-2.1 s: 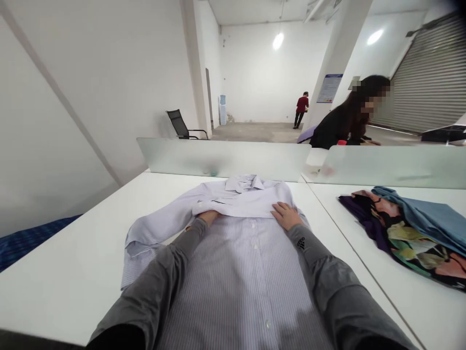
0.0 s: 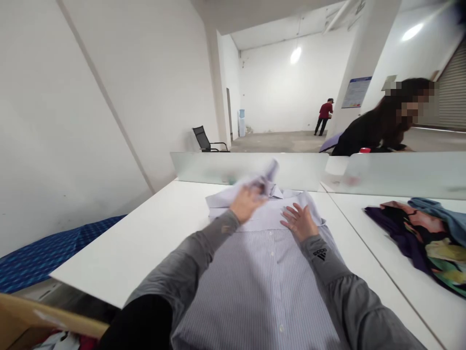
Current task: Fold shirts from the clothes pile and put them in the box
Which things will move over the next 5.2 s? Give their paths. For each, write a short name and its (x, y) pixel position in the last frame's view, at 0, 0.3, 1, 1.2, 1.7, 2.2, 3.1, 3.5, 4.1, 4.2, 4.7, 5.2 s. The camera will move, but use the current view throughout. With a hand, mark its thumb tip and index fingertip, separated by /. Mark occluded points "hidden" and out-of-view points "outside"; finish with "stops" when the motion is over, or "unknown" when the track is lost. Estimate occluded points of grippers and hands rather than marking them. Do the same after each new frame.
lavender striped button-up shirt: (261, 255) (264, 260) (263, 261) (262, 260) (266, 258) (263, 264) (273, 306) (266, 241) (267, 238) (268, 238) (278, 276) (241, 245)
left hand: (253, 205)/(262, 201) (250, 222)/(254, 216) (237, 216)/(236, 206) (240, 222)/(239, 213) (231, 287)/(237, 264) unknown
right hand: (305, 207)/(291, 202) (297, 219)/(298, 211) (299, 216)/(301, 206) (286, 226)/(286, 217) (299, 280)/(293, 259) unknown

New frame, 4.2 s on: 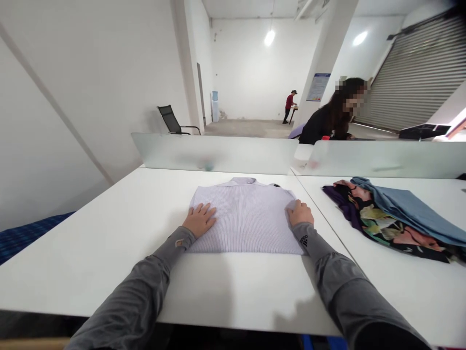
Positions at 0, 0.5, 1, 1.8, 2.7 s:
lavender striped button-up shirt: (246, 218) (256, 248) (222, 227) (218, 236) (207, 254)
left hand: (214, 219)/(216, 210) (235, 236)/(238, 220) (234, 272)/(239, 259) (208, 299)/(221, 287) (167, 296)/(152, 305)
right hand: (289, 209)/(295, 203) (303, 251)/(302, 245) (218, 204)/(222, 192) (209, 221)/(211, 209) (228, 231)/(230, 216)

